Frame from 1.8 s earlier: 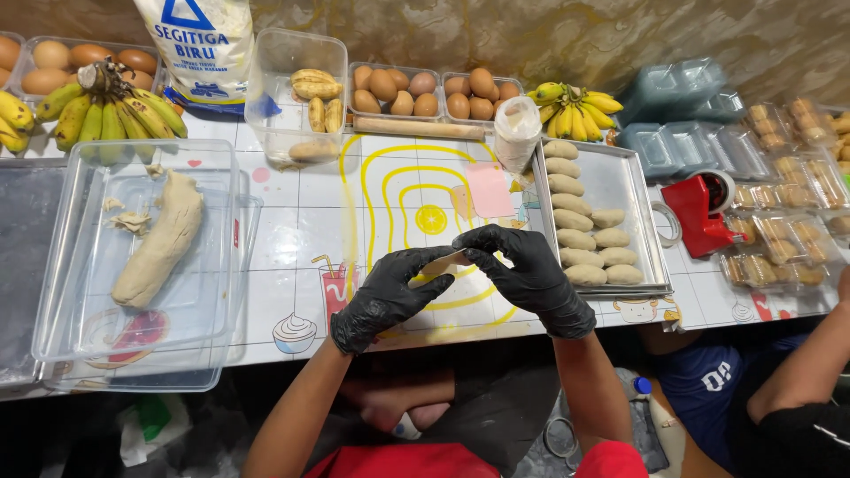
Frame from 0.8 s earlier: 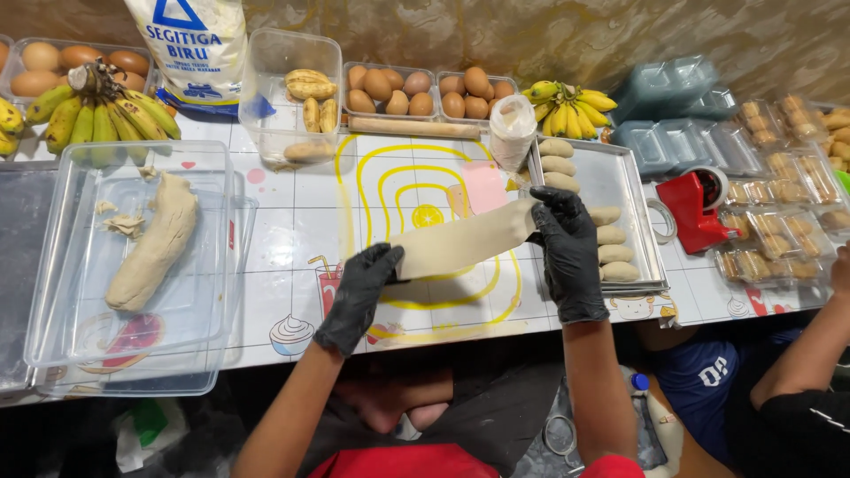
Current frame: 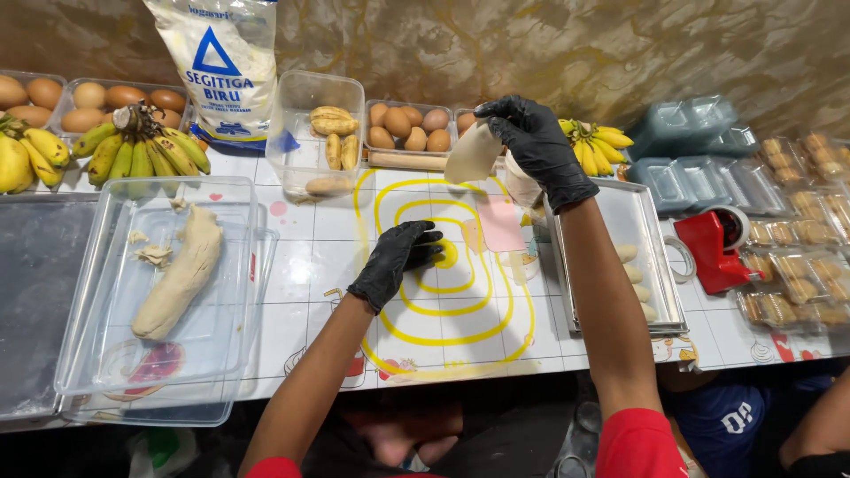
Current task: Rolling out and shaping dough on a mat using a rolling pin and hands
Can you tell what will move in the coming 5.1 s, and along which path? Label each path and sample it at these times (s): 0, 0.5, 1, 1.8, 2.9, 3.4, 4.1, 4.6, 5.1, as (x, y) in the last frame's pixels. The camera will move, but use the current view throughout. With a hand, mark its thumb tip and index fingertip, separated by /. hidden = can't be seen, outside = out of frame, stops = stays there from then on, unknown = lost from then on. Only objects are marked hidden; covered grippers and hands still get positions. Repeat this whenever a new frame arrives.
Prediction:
flat strip of dough: (474, 153) (439, 215) (443, 241) (443, 252) (442, 256) (442, 256) (442, 256) (442, 256) (431, 246)
left hand: (423, 223)/(432, 224) (430, 227)/(452, 247) (413, 250)/(418, 271) (440, 244)/(435, 208) (424, 220)/(424, 195) (395, 203)/(406, 183) (391, 204)/(400, 189) (391, 209)/(402, 194) (413, 232)/(417, 203)
right hand: (487, 121)/(480, 108) (477, 257)/(466, 239) (466, 311)/(450, 291) (439, 332)/(441, 303) (525, 143)/(533, 147) (468, 190)/(470, 180) (461, 241)/(464, 230) (460, 236)/(460, 229) (431, 260)/(437, 222)

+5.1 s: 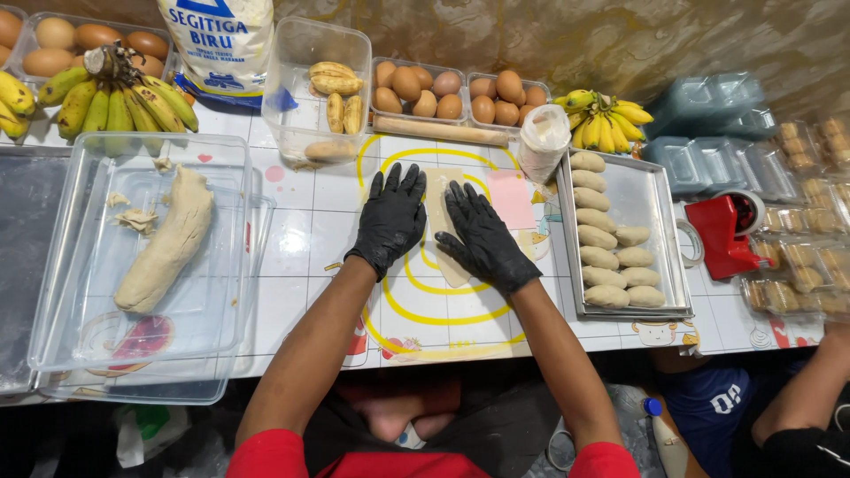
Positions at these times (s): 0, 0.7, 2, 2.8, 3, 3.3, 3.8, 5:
flat strip of dough: (440, 223) (445, 232) (447, 245) (449, 207) (439, 224) (448, 203) (450, 218) (447, 225)
right hand: (440, 238)/(447, 198) (437, 212)/(439, 178) (427, 210)/(427, 173) (455, 278)/(443, 232) (436, 230)/(433, 187) (451, 279)/(438, 231) (465, 289)/(452, 243) (451, 230)/(452, 189)

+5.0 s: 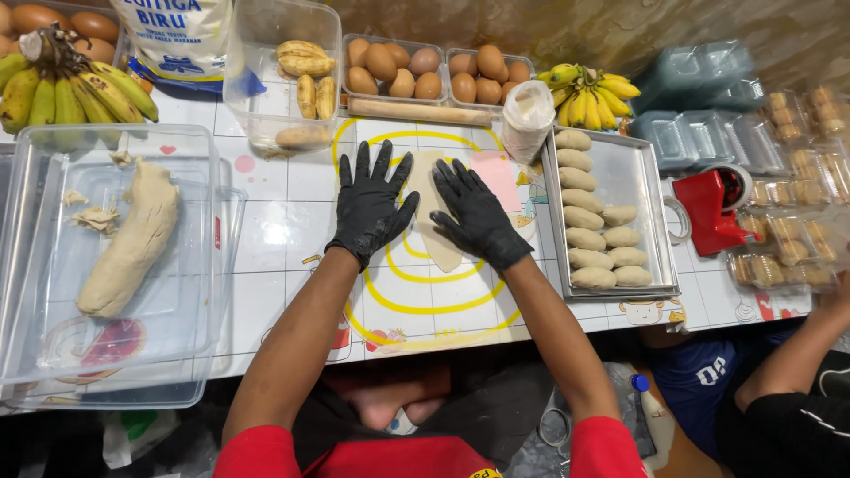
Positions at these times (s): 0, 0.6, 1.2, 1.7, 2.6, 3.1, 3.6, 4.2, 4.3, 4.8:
right hand: (432, 218)/(432, 175) (407, 286)/(413, 231) (445, 319)/(419, 257) (448, 314)/(426, 261) (512, 146)/(518, 127) (525, 113)/(533, 107) (526, 118)/(534, 119) (458, 221)/(465, 215) (463, 207)/(467, 203) (445, 246)/(438, 222)

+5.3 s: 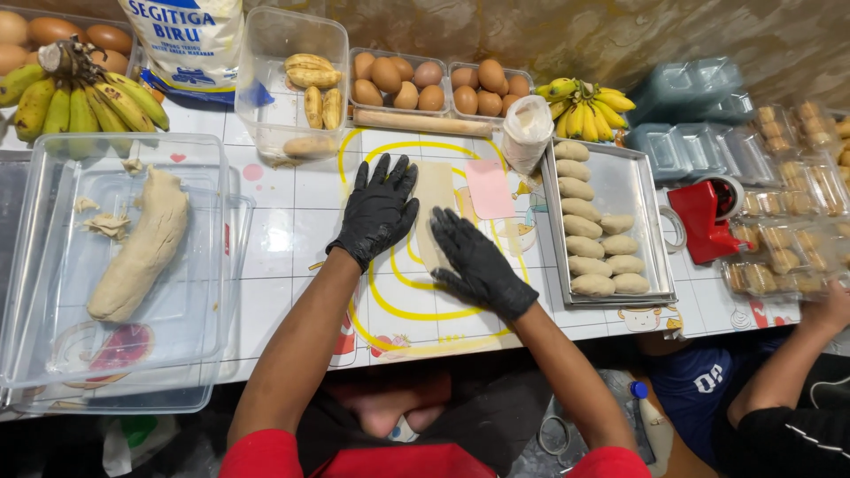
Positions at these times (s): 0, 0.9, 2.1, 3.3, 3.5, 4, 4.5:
left hand: (414, 202)/(416, 168) (416, 201)/(418, 167) (416, 201)/(418, 167) (430, 214)/(433, 177) (435, 217)/(436, 181) (457, 235)/(461, 192) (434, 212)/(437, 190)
right hand: (429, 274)/(427, 224) (438, 208)/(444, 173) (449, 314)/(441, 264) (437, 214)/(442, 175) (446, 208)/(454, 175) (476, 160)/(475, 144) (448, 141)/(453, 119)

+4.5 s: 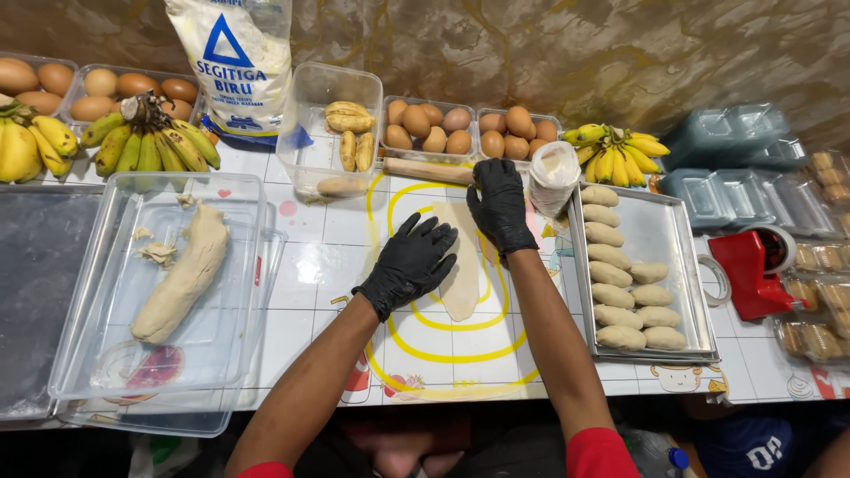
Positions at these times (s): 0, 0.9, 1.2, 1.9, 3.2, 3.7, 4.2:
flat strip of dough: (462, 260) (460, 283) stops
wooden rolling pin: (448, 173) (450, 210) (448, 227) (447, 246) (447, 286) (452, 276) (453, 264)
left hand: (453, 256)/(457, 234) (428, 213)/(424, 179) (425, 226)/(424, 197) (432, 230)/(422, 194) (442, 324)/(417, 272) (442, 291)/(417, 245) (439, 261)/(407, 222)
right hand: (472, 186)/(477, 165) (464, 227)/(467, 190) (471, 237)/(478, 218) (447, 218)/(468, 197) (451, 340)/(486, 263) (465, 282)/(482, 228) (460, 244)/(475, 203)

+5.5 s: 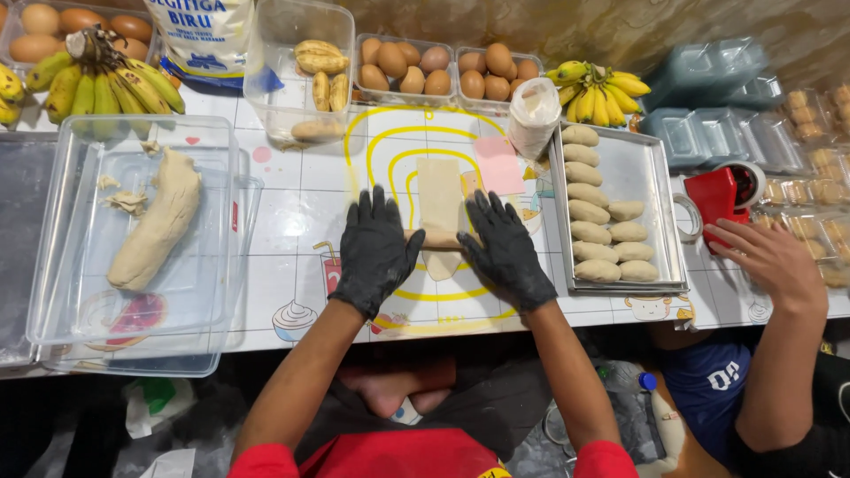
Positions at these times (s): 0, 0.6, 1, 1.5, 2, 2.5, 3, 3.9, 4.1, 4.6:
wooden rolling pin: (437, 239) (431, 197) (435, 218) (436, 214) (436, 221) (440, 262) (428, 275) (433, 244) (430, 282) (432, 233)
left hand: (424, 232)/(393, 196) (416, 175)/(401, 141) (425, 221)/(401, 179) (426, 211)/(400, 170) (419, 206)/(393, 169) (415, 276)/(400, 248) (399, 241)/(389, 199) (406, 191)/(387, 144) (418, 271)/(399, 223) (404, 167)/(386, 121)
right hand: (458, 237)/(464, 200) (444, 195)/(457, 165) (446, 243)/(473, 197) (449, 206)/(477, 167) (450, 219)/(479, 181) (473, 277)/(489, 241) (446, 262)/(475, 214) (441, 190)/(473, 146) (442, 273)/(473, 216) (460, 174)/(486, 138)

